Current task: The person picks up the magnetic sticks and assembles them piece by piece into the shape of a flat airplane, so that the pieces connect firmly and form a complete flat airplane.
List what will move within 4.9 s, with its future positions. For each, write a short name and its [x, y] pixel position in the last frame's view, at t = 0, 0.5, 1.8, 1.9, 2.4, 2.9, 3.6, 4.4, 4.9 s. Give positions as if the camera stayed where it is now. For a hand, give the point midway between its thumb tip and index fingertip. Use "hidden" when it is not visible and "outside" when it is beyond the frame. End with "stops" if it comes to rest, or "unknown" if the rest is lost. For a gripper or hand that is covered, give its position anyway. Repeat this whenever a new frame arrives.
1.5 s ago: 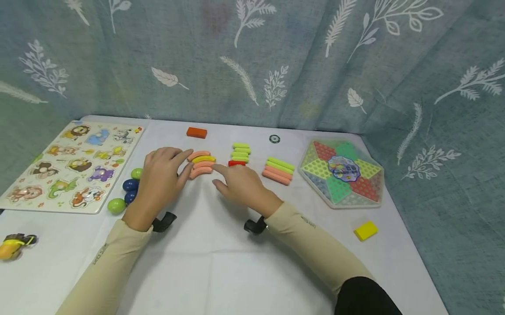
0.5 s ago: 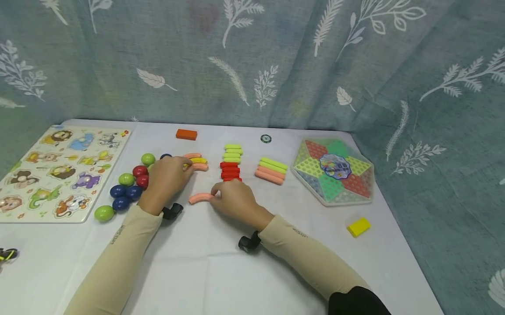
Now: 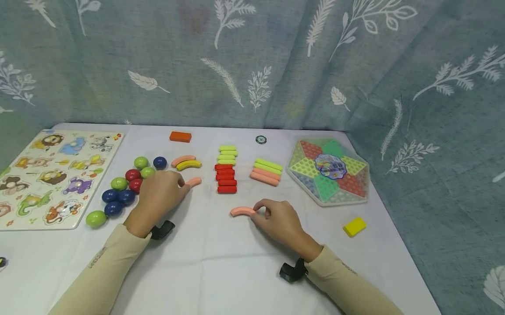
pink curved magnetic stick: [243, 210] [239, 204] [231, 213] [229, 213] [196, 221] [183, 229] [177, 228] [190, 207] [192, 208]
pink curved magnetic stick: [190, 183] [191, 196] [212, 234] [212, 238] [187, 251] [176, 262] [174, 261] [185, 235] [186, 237]
short red magnetic stick: [227, 190] [227, 190] [227, 190] [227, 190] [227, 190] [227, 190] [227, 190] [221, 201] [216, 206]
left hand: [181, 186] [187, 193] [211, 219] [208, 222] [186, 221] [181, 228] [179, 225] [193, 204] [193, 205]
right hand: [243, 211] [235, 205] [228, 214] [228, 214] [226, 216] [198, 213] [207, 197] [218, 201] [213, 209]

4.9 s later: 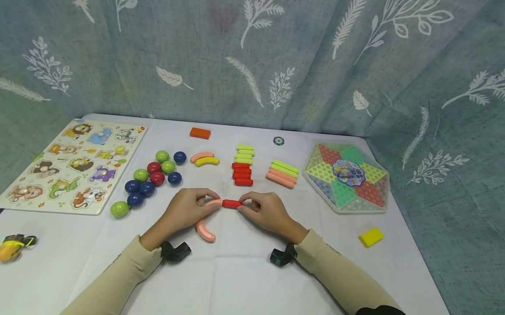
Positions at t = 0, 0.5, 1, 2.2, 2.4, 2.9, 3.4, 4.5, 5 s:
pink curved magnetic stick: [210, 204] hidden hidden hidden hidden hidden hidden [203, 211] [214, 194]
pink curved magnetic stick: [203, 232] [198, 247] [188, 256] [178, 266] [179, 265] [179, 265] [185, 254] [194, 241] [189, 207]
short red magnetic stick: [232, 204] [224, 212] [212, 216] [204, 223] [205, 222] [205, 223] [213, 215] [225, 209] [226, 209]
dark blue magnetic ball: [174, 179] [174, 179] [174, 179] [173, 179] [180, 183] [198, 188] [240, 208] [241, 211] [233, 225]
left hand: [211, 201] [213, 211] [202, 218] [193, 225] [194, 225] [193, 225] [202, 218] [191, 216] [202, 195]
right hand: [230, 206] [222, 212] [217, 204] [163, 182] [172, 182] [187, 190] [229, 208] [234, 209] [231, 223]

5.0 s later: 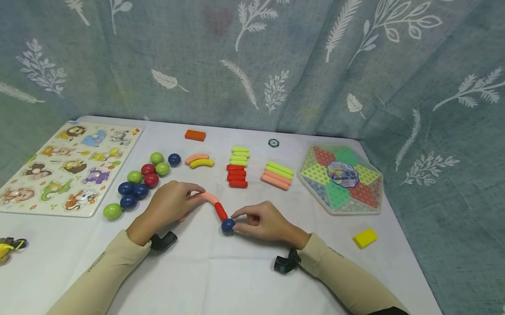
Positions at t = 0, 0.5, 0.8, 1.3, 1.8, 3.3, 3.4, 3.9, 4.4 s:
pink curved magnetic stick: [184, 208] [187, 198] [189, 192] stops
short red magnetic stick: [238, 185] [238, 185] [238, 185] [238, 185] [238, 184] [241, 211] [242, 216] [239, 227] [238, 227]
left hand: [197, 196] [201, 195] [202, 217] [213, 227] stops
right hand: [225, 224] [219, 230] [217, 227] [233, 196] [236, 184] [237, 213] [237, 217] [235, 227] [234, 226]

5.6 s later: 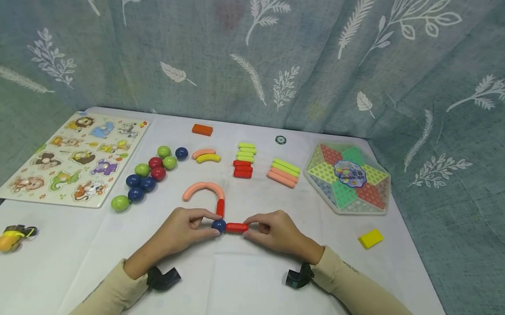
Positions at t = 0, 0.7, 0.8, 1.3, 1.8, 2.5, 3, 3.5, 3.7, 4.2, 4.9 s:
dark blue magnetic ball: [181, 153] [181, 153] [181, 153] [181, 153] [189, 156] [257, 213] [261, 230] [258, 229] stops
right hand: [236, 230] [211, 169] [201, 160] [172, 152] [179, 158] [248, 213] [253, 230] [249, 229] [249, 228] [248, 229] [236, 184]

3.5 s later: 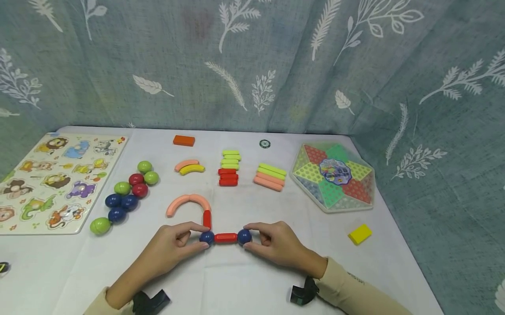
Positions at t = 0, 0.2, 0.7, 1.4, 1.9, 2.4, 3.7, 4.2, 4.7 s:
yellow curved magnetic stick: [192, 168] [192, 168] [192, 168] [192, 168] [191, 168] [195, 173] [258, 210] [266, 225] [262, 238]
left hand: [199, 238] [199, 238] [198, 239] [197, 239] [197, 239] [196, 239] [213, 231] [239, 234] [238, 234]
right hand: [236, 237] [235, 236] [234, 238] [218, 193] [192, 169] [194, 174] [249, 211] [257, 227] [253, 241]

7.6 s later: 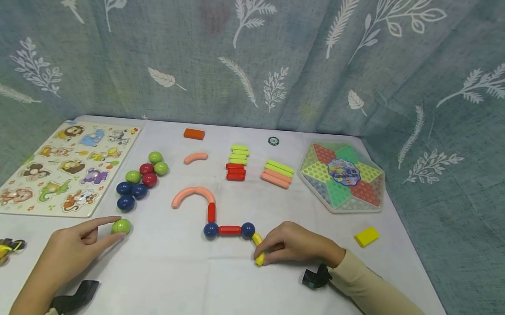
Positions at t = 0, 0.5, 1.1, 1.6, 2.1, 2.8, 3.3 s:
green magnetic ball: [122, 227] [194, 263] [248, 272] [248, 270] [247, 270] [256, 268] [258, 266]
left hand: [112, 226] [183, 263] [238, 271] [237, 269] [221, 248] [208, 228] [209, 225]
right hand: [251, 259] [250, 258] [248, 257] [247, 258] [242, 268] [242, 269] [246, 267]

